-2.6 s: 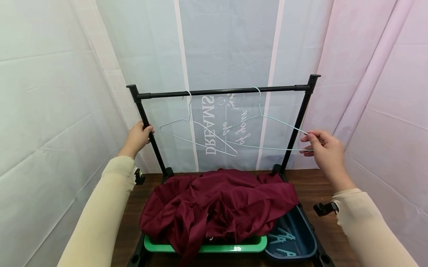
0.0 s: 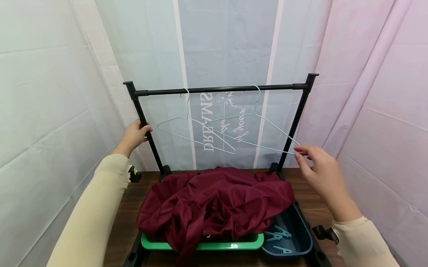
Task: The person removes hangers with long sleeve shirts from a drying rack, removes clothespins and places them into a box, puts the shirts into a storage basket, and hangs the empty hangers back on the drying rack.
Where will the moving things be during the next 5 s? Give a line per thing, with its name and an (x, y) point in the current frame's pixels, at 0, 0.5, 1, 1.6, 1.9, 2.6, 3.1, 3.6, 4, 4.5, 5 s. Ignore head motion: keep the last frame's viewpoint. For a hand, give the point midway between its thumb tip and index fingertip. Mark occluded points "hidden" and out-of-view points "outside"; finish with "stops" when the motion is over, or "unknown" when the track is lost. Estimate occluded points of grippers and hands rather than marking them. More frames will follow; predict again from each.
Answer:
left hand: (150, 125) (149, 128) (150, 141) (163, 175) (169, 204) (182, 223) (180, 193) (181, 170) (201, 181) (207, 204) (203, 214)
right hand: (300, 153) (298, 165) (295, 171) (288, 179) (277, 189) (265, 207) (264, 198) (252, 174) (220, 181) (211, 209) (214, 215)

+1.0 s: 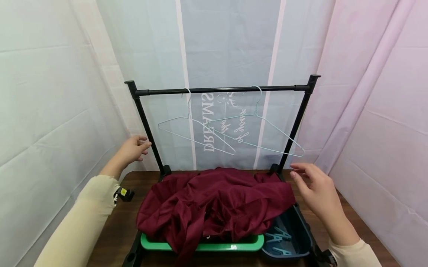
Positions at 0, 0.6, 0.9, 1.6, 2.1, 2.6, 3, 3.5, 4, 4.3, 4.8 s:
left hand: (151, 141) (164, 175) (170, 204) (183, 223) (180, 193) (181, 170) (201, 181) (207, 205) (203, 215) stops
right hand: (296, 172) (289, 180) (278, 190) (265, 207) (264, 199) (253, 175) (221, 181) (212, 209) (214, 216) stops

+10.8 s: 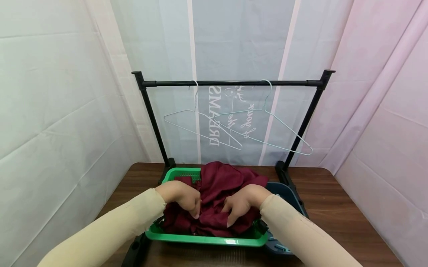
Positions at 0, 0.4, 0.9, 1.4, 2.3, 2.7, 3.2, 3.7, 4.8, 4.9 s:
left hand: (198, 220) (196, 220) (204, 195) (212, 170) (205, 170) (194, 177) (184, 211) (190, 219) (194, 217) (194, 216)
right hand: (227, 227) (225, 230) (232, 213) (249, 183) (257, 177) (249, 175) (234, 197) (224, 219) (218, 181) (220, 182)

